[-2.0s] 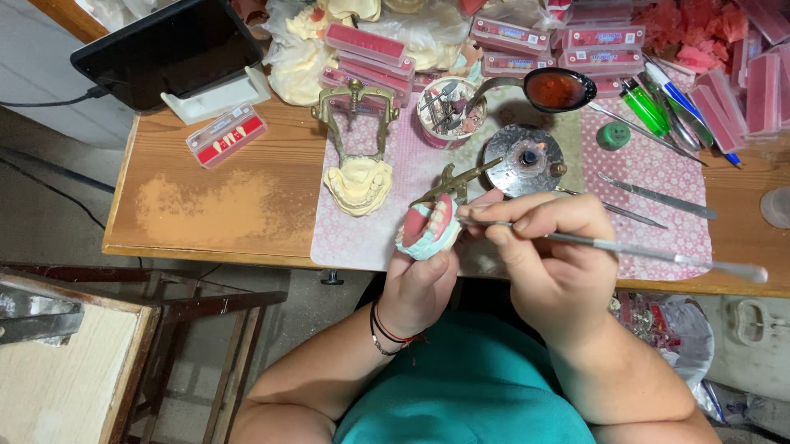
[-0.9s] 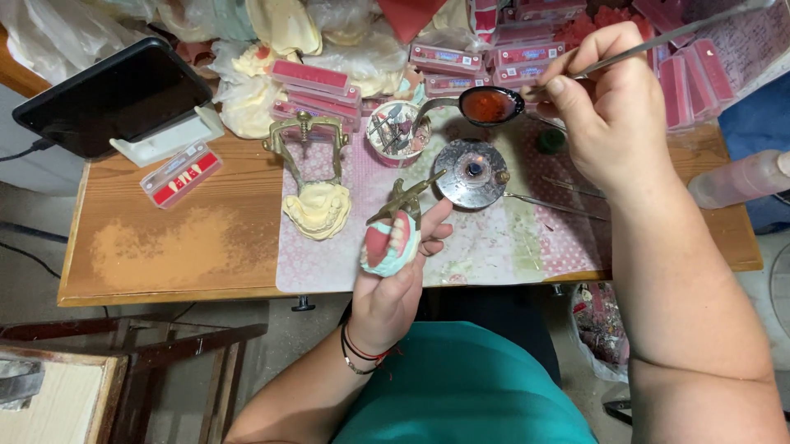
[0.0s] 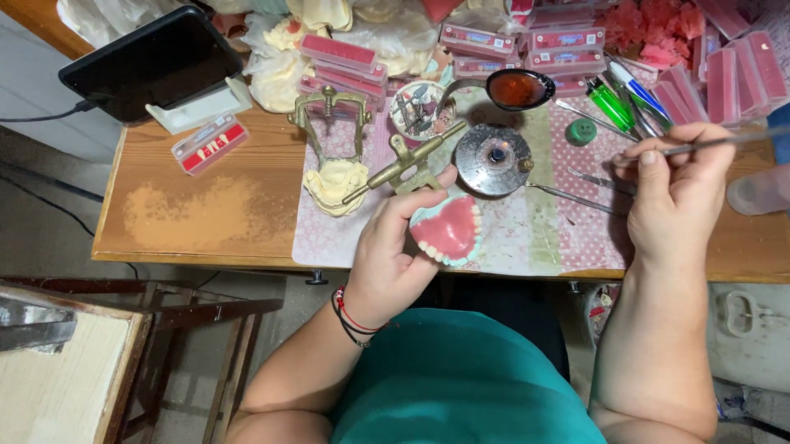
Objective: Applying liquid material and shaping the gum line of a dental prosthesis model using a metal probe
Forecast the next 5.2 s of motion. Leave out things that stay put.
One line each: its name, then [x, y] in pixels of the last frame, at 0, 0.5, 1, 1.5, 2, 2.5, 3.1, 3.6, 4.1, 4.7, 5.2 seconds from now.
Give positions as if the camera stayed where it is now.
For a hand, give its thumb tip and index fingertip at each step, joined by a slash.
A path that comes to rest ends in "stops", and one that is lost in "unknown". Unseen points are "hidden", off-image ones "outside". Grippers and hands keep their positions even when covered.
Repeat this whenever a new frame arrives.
denture model on brass articulator arm: [446, 228] [440, 227] [447, 225] [442, 219] [439, 215] [439, 208] [448, 197] [458, 195] [454, 198] [459, 207] [461, 209]
long thin metal probe: [704, 144] [614, 153] [576, 151] [539, 113] stops
metal wax spatula with dark tip: [584, 201] [584, 201] [584, 201] [584, 201] [580, 201] [644, 167] [604, 111] [605, 102] [604, 106] [580, 139] [553, 170]
left hand: [446, 238]/[442, 200] [454, 240]/[438, 200] [440, 245]/[435, 185] [453, 245]/[426, 204] [456, 245]/[413, 197] [452, 240]/[411, 198] [471, 234]/[412, 176] [476, 228]/[435, 170] [475, 233]/[439, 173] [475, 238]/[448, 177] [463, 246]/[450, 183]
right hand: [656, 147]/[677, 140] [617, 163]/[619, 145] [612, 167]/[612, 150] [571, 202]/[583, 197] [606, 210]/[597, 211] [647, 203]/[622, 168] [610, 115]/[585, 110] [601, 108]/[582, 104] [618, 113]/[592, 112] [608, 161]/[577, 166] [599, 190]/[581, 188]

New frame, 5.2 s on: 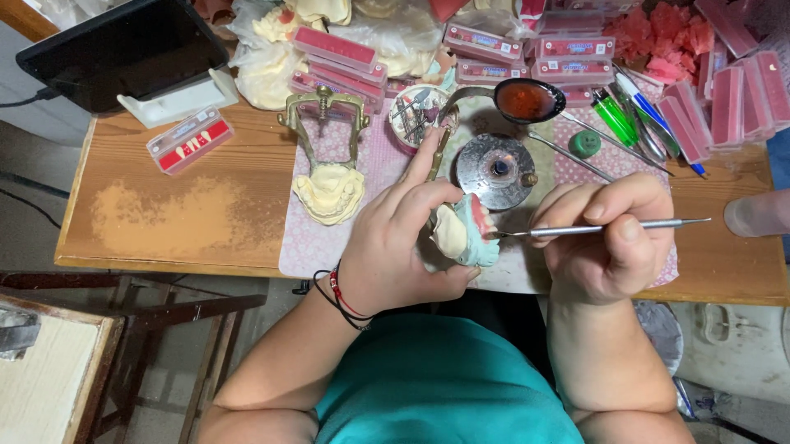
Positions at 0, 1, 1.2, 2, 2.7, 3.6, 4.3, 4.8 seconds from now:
metal wax spatula with dark tip: [601, 228] [597, 234] [596, 234] [599, 235] [599, 230] [617, 174] [593, 178] [594, 179]
left hand: [467, 270]/[457, 203] [473, 267]/[458, 201] [469, 271]/[458, 202] [471, 273]/[456, 202] [476, 272]/[457, 201] [474, 268]/[452, 202] [471, 251]/[443, 198] [485, 254]/[448, 199]
right hand: [620, 224]/[597, 217] [611, 233]/[593, 223] [609, 232]/[593, 222] [615, 233]/[599, 222] [615, 225]/[601, 215] [630, 158]/[607, 162] [593, 162]/[578, 168] [593, 163]/[579, 166]

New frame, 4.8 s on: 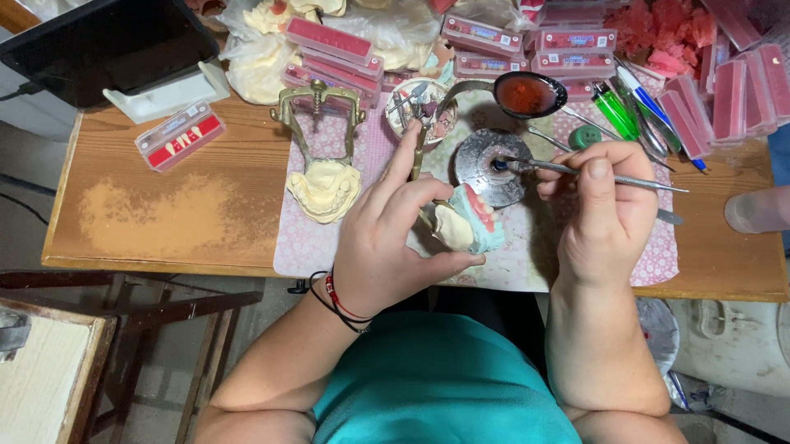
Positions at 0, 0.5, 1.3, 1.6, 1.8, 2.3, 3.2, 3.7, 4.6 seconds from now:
metal wax spatula with dark tip: [596, 175] [613, 296] [577, 307] [575, 307] [574, 307] [568, 293] [584, 300] [577, 279] [566, 273]
right hand: [596, 158]/[581, 162] [629, 312]/[603, 282] [580, 316]/[561, 290] [575, 314]/[558, 289] [568, 311]/[556, 287] [562, 301]/[549, 274] [592, 313]/[570, 292] [587, 296]/[560, 266] [559, 276]/[543, 252]

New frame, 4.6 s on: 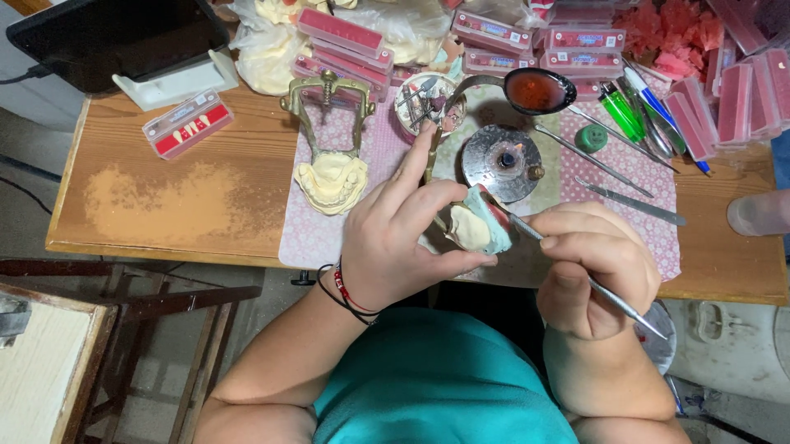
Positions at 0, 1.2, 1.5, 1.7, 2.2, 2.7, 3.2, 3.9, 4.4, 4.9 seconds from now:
metal wax spatula with dark tip: [576, 265] [585, 256] [614, 166] [594, 169] [599, 171] [606, 175] [608, 229] [608, 232] [595, 219] [595, 211]
left hand: [503, 253]/[460, 197] [502, 253]/[463, 200] [499, 250]/[460, 202] [497, 251]/[457, 200] [489, 252]/[455, 200] [479, 245]/[451, 198] [482, 250]/[459, 197] [483, 254]/[459, 201] [486, 252]/[463, 204] [491, 253]/[465, 204]
right hand: [569, 268]/[553, 246] [574, 245]/[556, 230] [626, 146]/[595, 150] [600, 151]/[580, 157] [609, 153]/[588, 159] [624, 160]/[599, 165] [621, 230]/[584, 225] [626, 233]/[586, 227] [608, 221]/[577, 213] [609, 211]/[577, 202]

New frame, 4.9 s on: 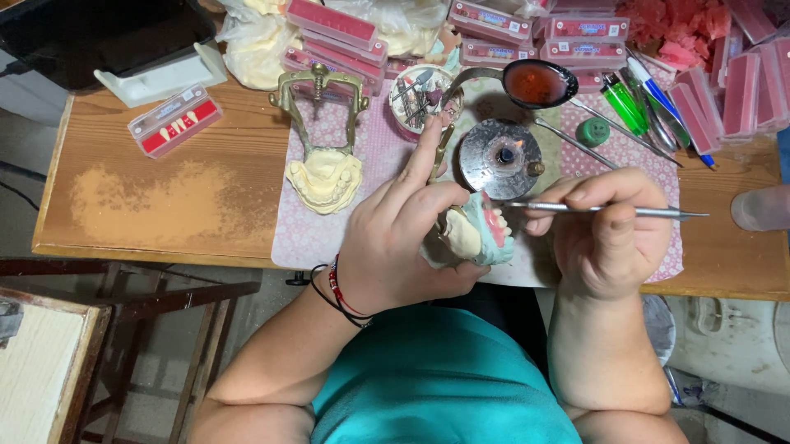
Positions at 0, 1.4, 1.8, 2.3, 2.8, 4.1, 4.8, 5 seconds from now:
long thin metal probe: [571, 138] [571, 138] [571, 138] [571, 138] [605, 154] [675, 297] [667, 299] [666, 298]
metal wax spatula with dark tip: [599, 210] [659, 169] [621, 202] [592, 196] stops
left hand: [491, 255]/[464, 204] [480, 277]/[457, 200] [484, 287]/[465, 202] [488, 273]/[479, 202] [490, 278]/[480, 202] [472, 278]/[476, 203] stops
right hand: [614, 212]/[580, 201] [664, 160]/[641, 141] [599, 210]/[617, 181] [583, 201]/[572, 188] [637, 173]/[625, 155] [530, 265]/[562, 267] stops

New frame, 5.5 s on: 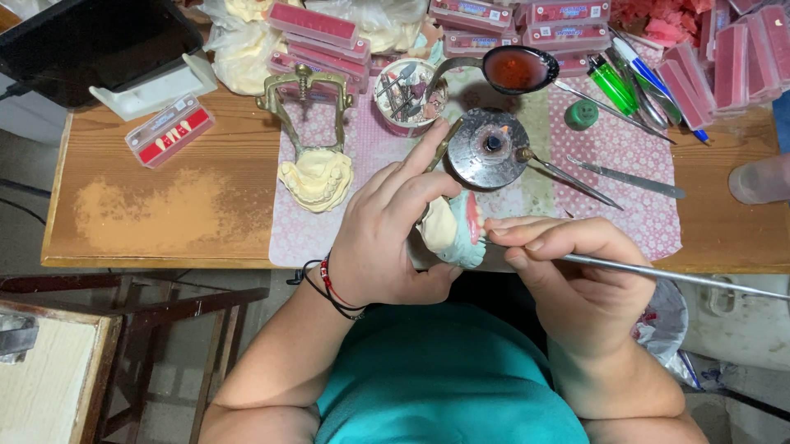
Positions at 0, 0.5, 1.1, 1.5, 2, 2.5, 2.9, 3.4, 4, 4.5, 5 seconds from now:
denture model on brass articulator arm: [453, 227] [455, 228] [455, 228] [455, 228] [455, 229] [456, 229] [454, 227] [453, 222] [433, 223] [420, 200] [415, 210]
long thin metal probe: [636, 269] [640, 267] [639, 268] [639, 267] [640, 268] [648, 258] [731, 83] [723, 12] [702, 93] [671, 228] [657, 258]
left hand: [460, 262]/[458, 194] [464, 265]/[458, 196] [459, 266]/[457, 196] [459, 267]/[457, 198] [461, 268]/[457, 198] [464, 265]/[458, 196] [464, 268]/[452, 191] [466, 265]/[449, 187] [433, 265]/[451, 183] [460, 255]/[461, 210] [434, 232]/[452, 203]
right hand: [512, 254]/[539, 252] [515, 250]/[545, 250] [511, 254]/[538, 253] [513, 255]/[536, 255] [515, 259]/[537, 259] [516, 259]/[547, 255] [599, 87]/[635, 81] [596, 61]/[617, 48] [624, 93]/[665, 83] [563, 206]/[589, 201] [555, 234]/[586, 230]

